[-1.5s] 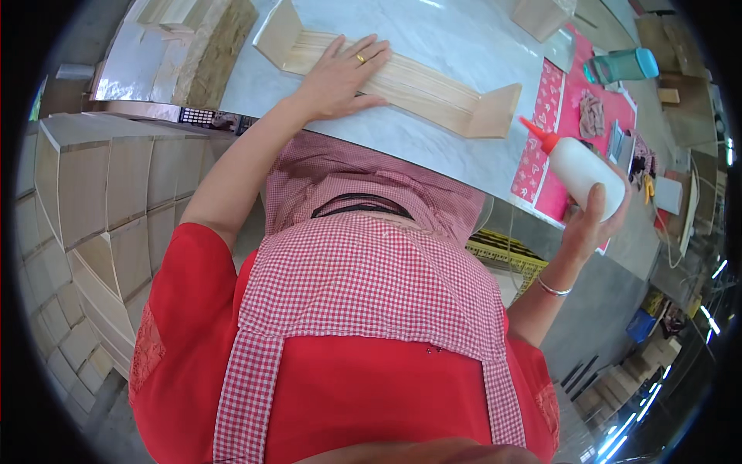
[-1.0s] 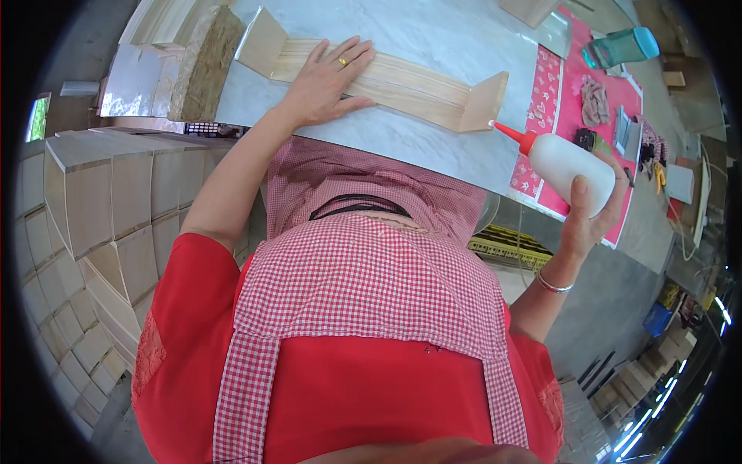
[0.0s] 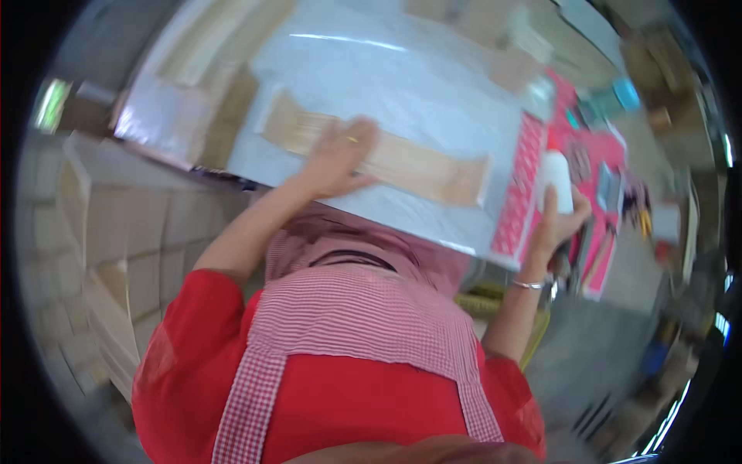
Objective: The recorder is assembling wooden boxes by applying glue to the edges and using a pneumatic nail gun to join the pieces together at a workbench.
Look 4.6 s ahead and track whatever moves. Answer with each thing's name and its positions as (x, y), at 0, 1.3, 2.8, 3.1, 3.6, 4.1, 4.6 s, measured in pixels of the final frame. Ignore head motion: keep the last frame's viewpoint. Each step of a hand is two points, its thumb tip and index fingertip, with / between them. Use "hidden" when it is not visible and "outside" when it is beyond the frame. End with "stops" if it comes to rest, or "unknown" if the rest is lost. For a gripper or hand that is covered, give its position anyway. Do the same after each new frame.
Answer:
white glue bottle with red nozzle: (555, 180) (547, 159) stops
wooden box frame: (380, 157) (380, 157) (380, 157) (442, 180) (451, 186) stops
long pale wooden plank: hidden outside (360, 110) (364, 133) (368, 139) (371, 144) (372, 146)
left hand: (372, 183)/(375, 133) outside (450, 171)/(479, 100) (436, 195)/(467, 130) unknown
right hand: (554, 198)/(573, 202) (563, 148)/(570, 139) (479, 215)/(512, 169) (446, 211)/(476, 157) (439, 214)/(466, 161) (441, 215)/(468, 161) (444, 217)/(464, 163)

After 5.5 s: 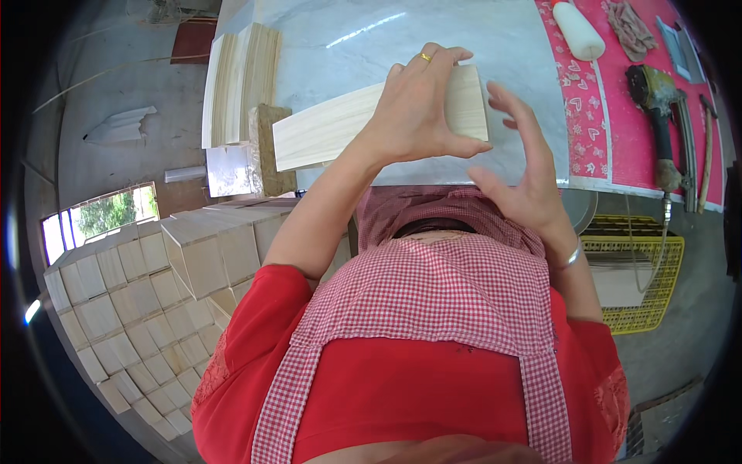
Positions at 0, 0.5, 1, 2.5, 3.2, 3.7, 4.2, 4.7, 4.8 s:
wooden box frame: hidden hidden hidden (386, 167) (393, 163) (395, 166) (325, 179) stops
long pale wooden plank: (371, 118) (369, 117) (367, 119) (375, 112) (376, 113) (376, 104) (368, 106) stops
pneumatic nail gun: (661, 114) (661, 114) (661, 114) (661, 114) (661, 114) (662, 88) (633, 100) (596, 109) (592, 109)
left hand: (477, 145)/(466, 61) (474, 142)/(465, 60) (479, 144)/(465, 65) (492, 132)/(475, 54) (488, 132)/(472, 55) (498, 130)/(482, 53) (493, 133)/(471, 61) (495, 127)/(466, 64) (486, 120)/(456, 59)
right hand: (472, 165)/(495, 89) (469, 191)/(492, 104) (465, 180)/(492, 100) (501, 140)/(501, 124) (596, 119)/(615, 95) (664, 115)/(678, 104) (639, 135)/(643, 105) (597, 154)/(596, 104) (596, 154)/(593, 105)

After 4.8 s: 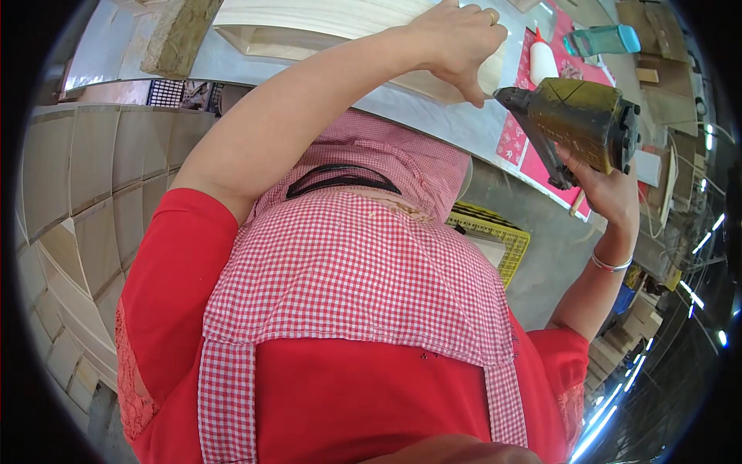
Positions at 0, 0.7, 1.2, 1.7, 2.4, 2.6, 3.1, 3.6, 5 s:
wooden box frame: (307, 46) (318, 51) (314, 53) (313, 53) (435, 93) (470, 111) (443, 97) (448, 101) (436, 99)
long pale wooden plank: (354, 15) (359, 15) (356, 16) (355, 17) (438, 46) (474, 66) (451, 63) (469, 66) (468, 66)
pneumatic nail gun: (574, 124) (583, 103) (577, 71) (575, 62) (619, 156) (615, 133) (592, 84) (633, 131) hidden
left hand: (465, 83)/(476, 28) (469, 96)/(473, 35) (472, 100)/(469, 43) (467, 94)/(470, 41) (408, 96)/(407, 55) (449, 127)/(456, 89) (390, 86)/(400, 9) (407, 99)/(417, 13) (406, 83)/(416, 8)
right hand: (561, 149)/(570, 121) (571, 127)/(580, 101) (565, 96)/(572, 70) (568, 88)/(576, 68) (599, 181)/(612, 163) (595, 165)/(610, 144) (574, 124)/(592, 93) (621, 136)/(631, 137) unknown

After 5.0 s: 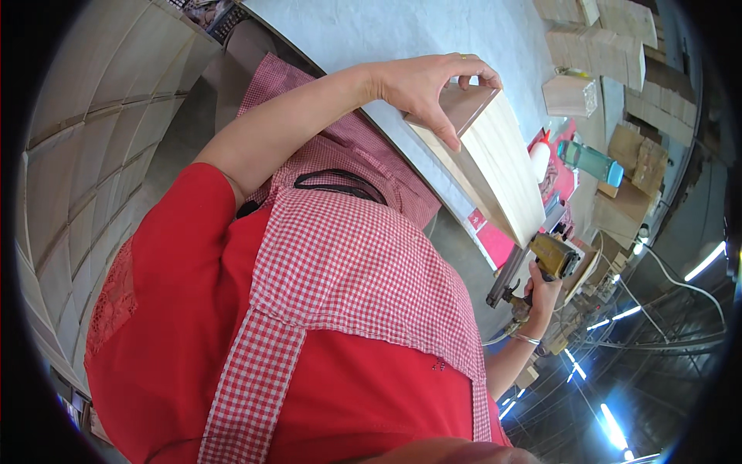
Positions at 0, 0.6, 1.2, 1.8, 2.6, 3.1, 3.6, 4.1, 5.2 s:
wooden box frame: (466, 174) (466, 172) (468, 170) (470, 172) (471, 178) (474, 180) (475, 181) (471, 139) (460, 117)
long pale wooden plank: (507, 166) (506, 166) (504, 165) (502, 163) (506, 165) (509, 125) (507, 118) (510, 122) (493, 91)
pneumatic nail gun: hidden (546, 258) (598, 225) (584, 146) (582, 157) (556, 182) (557, 179) (605, 243) (519, 227)
left hand: (452, 148)/(496, 88) (453, 147)/(497, 90) (452, 150)/(496, 90) (450, 150)/(496, 90) (444, 146)/(480, 75) (450, 112)/(477, 78) (451, 108)/(478, 80) (424, 70)/(422, 51) (345, 17)/(349, 27)

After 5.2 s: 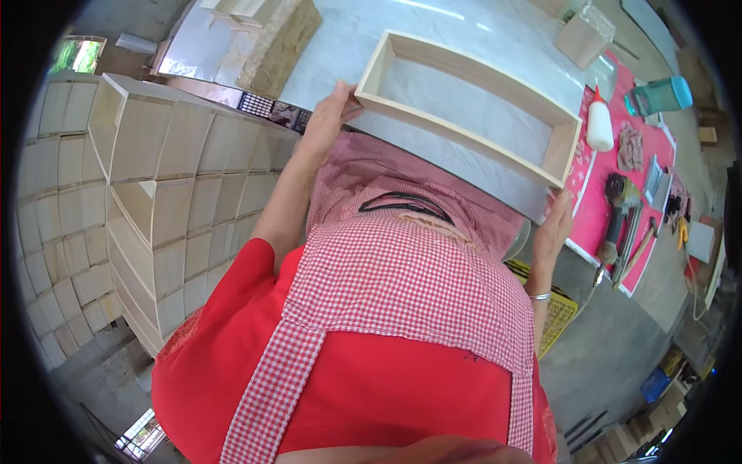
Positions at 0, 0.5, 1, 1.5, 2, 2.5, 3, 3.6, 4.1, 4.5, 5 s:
white glue bottle with red nozzle: (599, 124) (599, 124) (599, 124) (599, 124) (599, 124) (589, 114) (604, 115) (460, 102) (454, 87) (456, 48) (499, 55)
wooden box frame: (467, 110) (475, 103) (491, 88) (476, 122) (460, 84) (459, 82) (478, 101) (472, 95) stops
long pale wooden plank: (487, 72) (491, 68) (505, 50) (484, 91) (450, 115) (449, 113) (476, 132) (466, 128) stops
left hand: (337, 81)/(361, 86) (360, 59)/(371, 60) (353, 70)/(367, 48) (327, 35)/(358, 46) (338, 20)/(351, 44) (349, 50)/(357, 50) (447, 132)/(464, 118) (461, 160)/(477, 138) (460, 158)/(477, 135) stops
right hand: (563, 194)/(559, 179) (590, 167)/(570, 149) (614, 189)/(596, 174) (603, 161)/(596, 135) (566, 97)/(541, 131) (572, 114)/(598, 121) (598, 115)/(621, 126) (460, 99)/(492, 75) (449, 89)/(480, 60) (450, 48)/(480, 24) (494, 52)/(525, 38)

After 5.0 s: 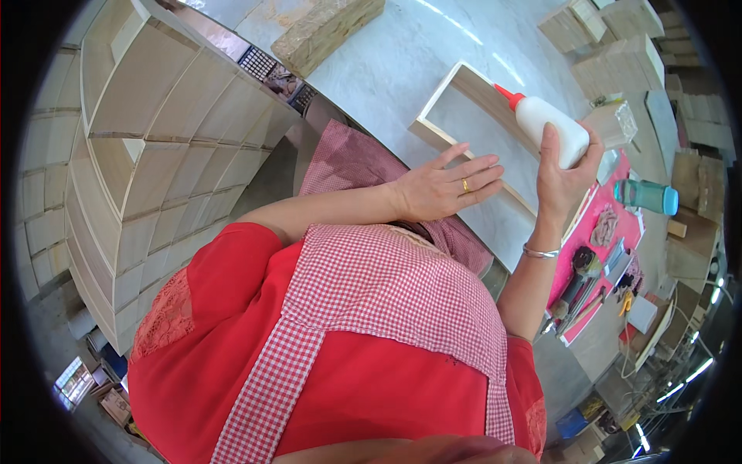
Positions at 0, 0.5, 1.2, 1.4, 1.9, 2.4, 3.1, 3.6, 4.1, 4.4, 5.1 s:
white glue bottle with red nozzle: (550, 130) (588, 193) (603, 239) (596, 253) (581, 274) (489, 161) (553, 241) (575, 283) (592, 240) (584, 195) (582, 204)
thin plywood panel: (467, 341) (467, 341) (467, 341) (467, 341) (467, 341) (467, 341) (467, 341) (467, 341) (467, 341) (467, 341) (444, 331)
left hand: (467, 196)/(496, 185) (461, 190)/(490, 181) (451, 185)/(486, 173) (452, 183)/(488, 173) (454, 191)/(488, 179) (456, 209)/(476, 195) (459, 221)/(475, 214) (459, 223)/(479, 217) (454, 226)/(469, 223) (446, 206)/(453, 204) (439, 206)/(459, 205)
right hand: (547, 126)/(577, 125) (586, 189)/(611, 194) (604, 236)/(621, 243) (598, 250)/(615, 257) (586, 278)/(603, 279) (486, 160)/(522, 148) (554, 241)/(580, 237) (580, 283)/(596, 286) (589, 241)/(600, 252) (587, 197)/(593, 206) (437, 309)/(421, 336)

